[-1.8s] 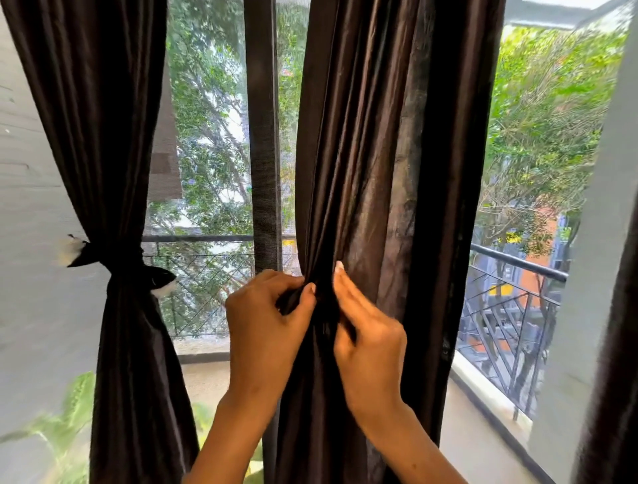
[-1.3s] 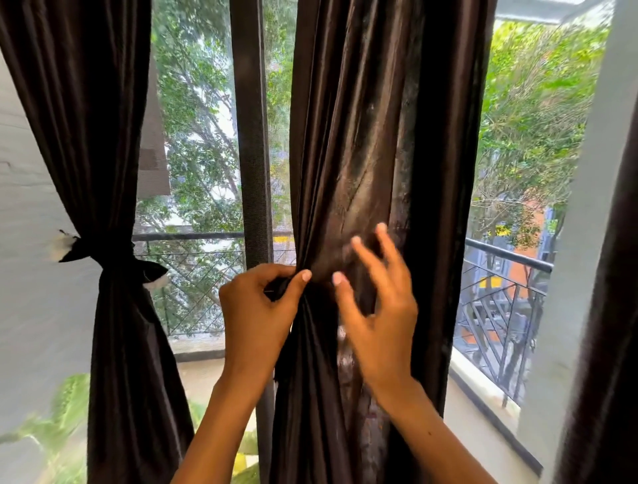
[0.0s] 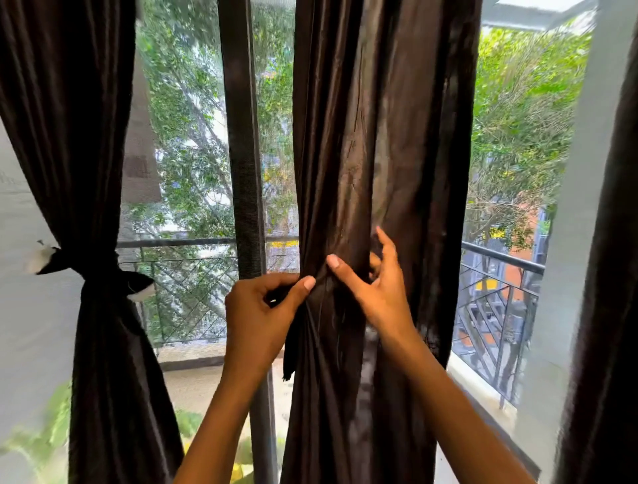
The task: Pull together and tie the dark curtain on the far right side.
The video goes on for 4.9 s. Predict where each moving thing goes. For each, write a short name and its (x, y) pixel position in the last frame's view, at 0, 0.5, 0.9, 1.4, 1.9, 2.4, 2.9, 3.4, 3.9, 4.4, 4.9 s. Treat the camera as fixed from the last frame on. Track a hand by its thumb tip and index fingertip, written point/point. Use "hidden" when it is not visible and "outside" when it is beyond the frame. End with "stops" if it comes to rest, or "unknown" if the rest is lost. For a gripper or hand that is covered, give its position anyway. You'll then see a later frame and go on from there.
dark brown curtain: (374, 239) (365, 241) (364, 235) (371, 229) (377, 232) (375, 232) (380, 234) (357, 241) (362, 243) (345, 232) (342, 228)
left hand: (312, 278)/(315, 274) (319, 280)/(321, 280) (317, 275)/(318, 277) (322, 277)/(325, 279) (320, 276)/(320, 278) (327, 281)/(326, 280) (327, 274)/(325, 278) (332, 276)/(326, 276) (334, 272)/(329, 274) (341, 279)/(334, 278) (340, 281)/(338, 276)
right hand: (327, 257)/(367, 228) (344, 326)/(326, 272) (345, 309)/(332, 272) (353, 304)/(342, 259) (337, 283)/(352, 248) (366, 311)/(355, 261) (351, 291)/(349, 253) (376, 313)/(362, 257) (361, 298)/(363, 268) (362, 287)/(357, 263) (352, 290)/(347, 275)

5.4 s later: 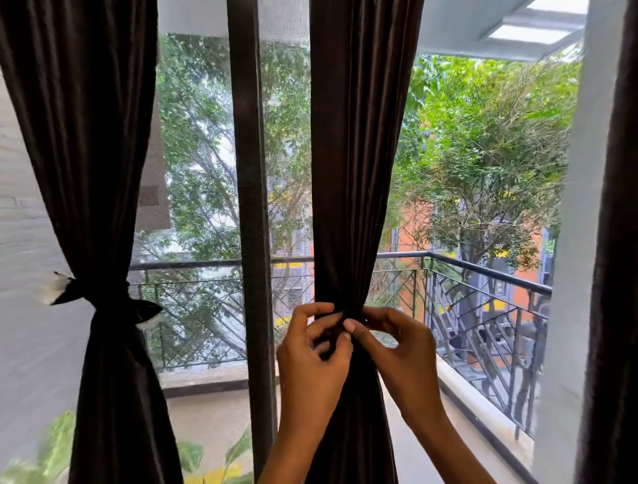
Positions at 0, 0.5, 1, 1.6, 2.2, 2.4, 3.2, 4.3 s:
dark brown curtain: (349, 254) (343, 257) (349, 259) (354, 245) (376, 238) (388, 248) (404, 247) (395, 246)
dark fabric curtain tie: hidden (336, 382) (374, 360) (345, 335) (320, 366) (366, 334) (372, 305) (374, 311)
left hand: (350, 331)/(337, 309) (334, 330)/(338, 307) (339, 321)/(344, 310) (361, 303)/(358, 297) (373, 322)/(370, 298) (377, 320)/(380, 302) (393, 298)/(392, 305) (410, 315)/(405, 312)
right hand: (346, 323)/(353, 312) (350, 325)/(351, 311) (358, 328)/(356, 311) (360, 336)/(354, 306) (392, 320)/(393, 282) (404, 319)/(411, 305) (418, 292)/(420, 304) (406, 305)/(403, 292)

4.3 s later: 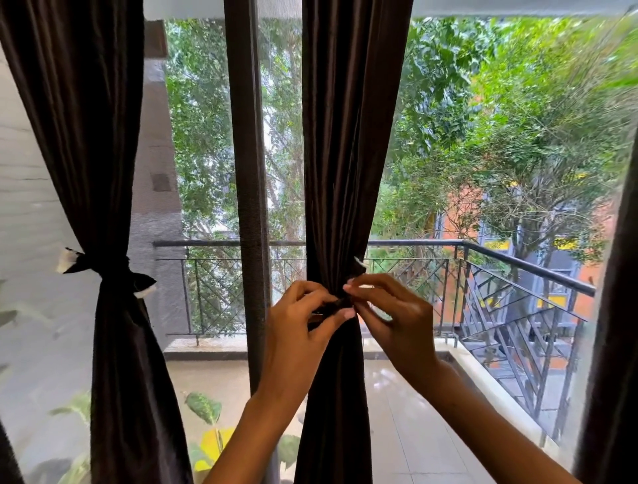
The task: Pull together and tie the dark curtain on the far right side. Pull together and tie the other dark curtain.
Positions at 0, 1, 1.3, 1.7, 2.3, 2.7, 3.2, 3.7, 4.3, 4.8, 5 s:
dark brown curtain: (337, 239) (336, 232) (336, 231) (341, 234) (342, 235) (337, 235) outside stops
dark brown curtain: (616, 359) (616, 359) (616, 359) (616, 359) (616, 359) (616, 359) (616, 359) (616, 359) hidden outside outside
dark fabric curtain tie: (339, 299) (337, 292) (335, 290) (340, 293) (341, 294) (328, 292) (344, 282) (344, 282) hidden hidden hidden
left hand: (348, 306)/(345, 302) (335, 290)/(333, 287) (328, 286)/(322, 283) (337, 291)/(334, 286) (325, 282)/(320, 284) (295, 274)/(298, 277) (300, 265)/(306, 251) (561, 155)/(560, 139) outside outside outside
right hand: (354, 296)/(349, 283) (357, 294)/(363, 283) (356, 296)/(364, 273) (359, 295)/(354, 276) (352, 301)/(354, 283) (365, 297)/(353, 298) (389, 287)/(379, 273) outside outside outside outside

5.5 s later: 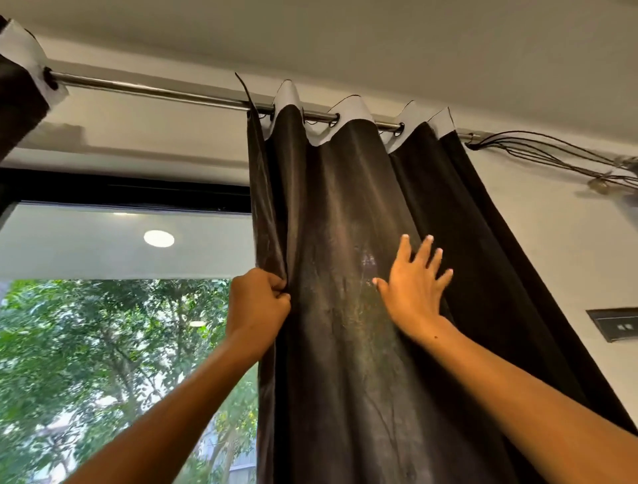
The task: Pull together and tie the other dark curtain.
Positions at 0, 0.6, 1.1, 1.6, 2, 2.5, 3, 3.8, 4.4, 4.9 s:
dark brown curtain: (394, 304) (382, 293) (407, 287) (394, 276) (285, 288) (325, 280) (270, 287) (223, 289) outside outside
left hand: (285, 292)/(281, 278) (221, 300)/(236, 301) (292, 247)/(279, 234) (278, 255)/(268, 240) (223, 259)/(224, 245) (263, 236)/(252, 229) (246, 233)/(238, 222) (219, 311)/(216, 297) outside outside
right hand: (380, 280)/(407, 237) (242, 258)/(237, 262) (349, 209)/(361, 222) (389, 247)/(387, 235) (242, 226)/(239, 222) (339, 188)/(355, 203) (282, 206)/(278, 211) (243, 278)/(263, 270) outside outside

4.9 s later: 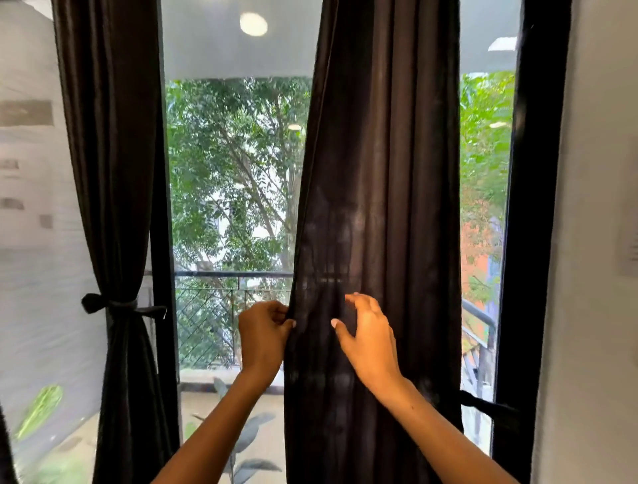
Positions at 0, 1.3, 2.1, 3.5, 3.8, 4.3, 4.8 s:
dark brown curtain: (377, 250) (371, 298) (363, 294) (365, 305) (368, 305) (369, 313) (370, 313)
left hand: (295, 323)/(296, 318) (299, 347)/(303, 336) (293, 345)/(287, 353) (290, 348)/(293, 348) (299, 351)/(303, 354) (297, 346)/(296, 346) (299, 352)/(303, 354)
right hand: (334, 315)/(347, 289) (295, 363)/(296, 348) (332, 346)/(359, 326) (314, 363)/(315, 345) (306, 377)/(300, 361) (315, 342)/(374, 317) (316, 369)/(310, 346)

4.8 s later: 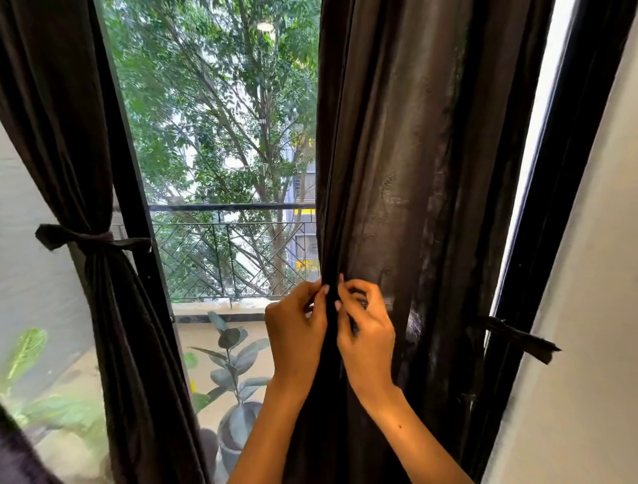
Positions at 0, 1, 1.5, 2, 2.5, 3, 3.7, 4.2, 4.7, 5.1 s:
left hand: (323, 287)/(328, 289) (330, 288)/(337, 285) (319, 279)/(321, 281) (324, 282)/(324, 277) (328, 287)/(332, 284) (337, 278)/(341, 282) (339, 283)/(348, 280) (351, 281)/(354, 280) (342, 279)/(345, 281) (357, 287)/(359, 282)
right hand: (343, 304)/(335, 280) (354, 297)/(349, 271) (356, 271)/(377, 244) (370, 288)/(377, 275) (348, 300)/(358, 270) (356, 311)/(362, 272) (371, 297)/(371, 266) (350, 317)/(349, 283) (380, 276)/(395, 273) (368, 308)/(362, 278)

